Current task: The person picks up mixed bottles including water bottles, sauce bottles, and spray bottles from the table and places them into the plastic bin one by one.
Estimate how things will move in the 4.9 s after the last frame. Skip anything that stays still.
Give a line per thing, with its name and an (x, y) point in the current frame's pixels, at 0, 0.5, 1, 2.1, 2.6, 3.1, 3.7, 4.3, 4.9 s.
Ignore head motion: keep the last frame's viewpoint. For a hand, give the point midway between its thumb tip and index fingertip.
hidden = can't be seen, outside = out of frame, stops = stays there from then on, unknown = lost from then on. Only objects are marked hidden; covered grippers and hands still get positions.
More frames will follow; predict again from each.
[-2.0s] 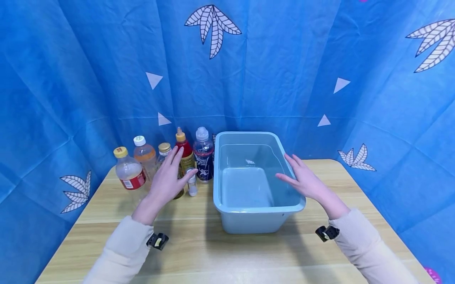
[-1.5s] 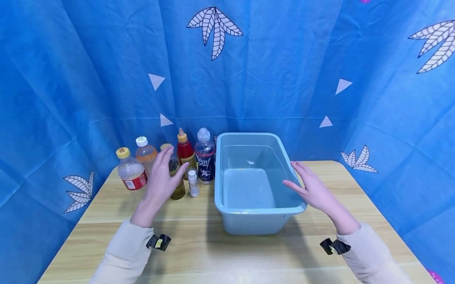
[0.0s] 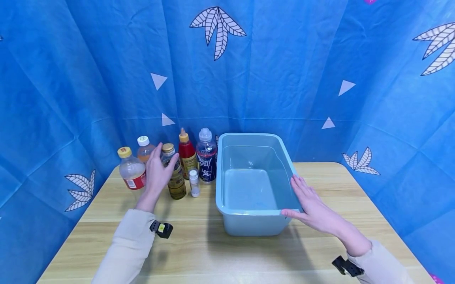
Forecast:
olive oil bottle with gold cap: (174, 173) (174, 173) (174, 173) (173, 173) (172, 174) (173, 172) (177, 167) (187, 157) (210, 146)
left hand: (165, 147) (163, 147) (163, 147) (163, 149) (164, 151) (165, 147) (168, 140) (181, 124) (203, 104)

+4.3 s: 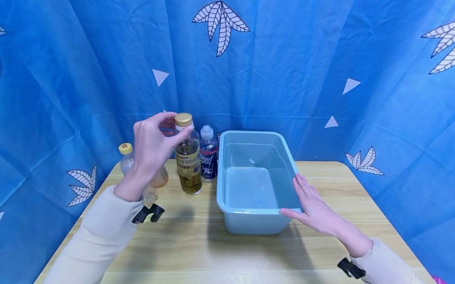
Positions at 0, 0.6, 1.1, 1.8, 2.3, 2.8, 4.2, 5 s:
olive oil bottle with gold cap: (188, 157) (207, 143) (223, 133) (240, 130) (247, 133) (251, 138) (256, 150) (260, 156)
left hand: (182, 121) (205, 101) (223, 92) (243, 93) (250, 98) (254, 106) (257, 123) (262, 130)

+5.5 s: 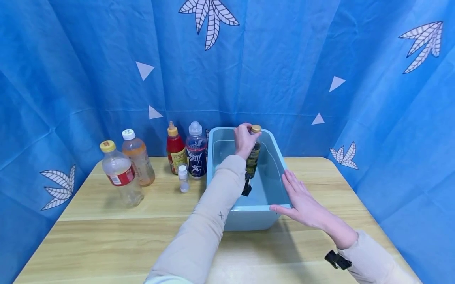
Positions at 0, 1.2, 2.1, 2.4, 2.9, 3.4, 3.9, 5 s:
left hand: (255, 129) (256, 130) (259, 118) (265, 118) (262, 126) (251, 136) (235, 145) (199, 160)

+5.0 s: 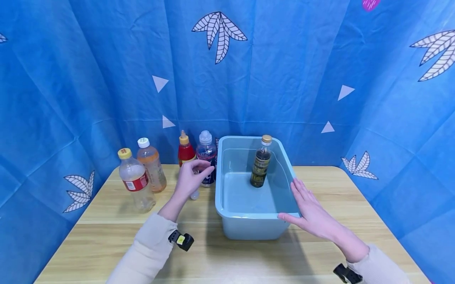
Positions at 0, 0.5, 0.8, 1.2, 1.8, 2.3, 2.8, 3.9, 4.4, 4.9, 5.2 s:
small white-capped bottle: (193, 189) (193, 189) (193, 189) (193, 189) (193, 186) (193, 186) (194, 186) (194, 184) (194, 183) (197, 179) (199, 176)
left hand: (208, 165) (195, 170) (192, 172) (191, 173) (190, 174) (191, 174) (191, 174) (190, 172) (190, 169) (192, 165) (194, 161)

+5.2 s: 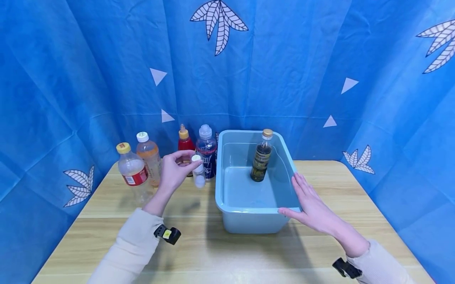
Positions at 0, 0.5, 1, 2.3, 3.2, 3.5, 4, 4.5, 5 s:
small white-capped bottle: (198, 171) (203, 165) (206, 157) (237, 147) (251, 156) (252, 159) (256, 165) (261, 168) (264, 170)
left hand: (194, 156) (199, 149) (204, 140) (238, 129) (252, 138) (254, 143) (258, 150) (263, 154) (265, 157)

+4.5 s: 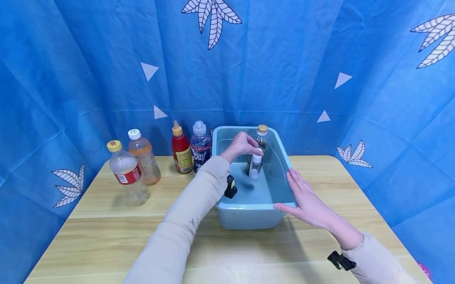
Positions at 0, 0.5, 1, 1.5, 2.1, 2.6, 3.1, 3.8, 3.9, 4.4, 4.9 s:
small white-capped bottle: (256, 164) (259, 166) (261, 172) (261, 177) (260, 179) stops
left hand: (258, 150) (261, 153) (264, 160) (264, 163) (263, 165) (262, 167) (261, 167) (263, 165) (263, 164) (267, 155) (262, 140)

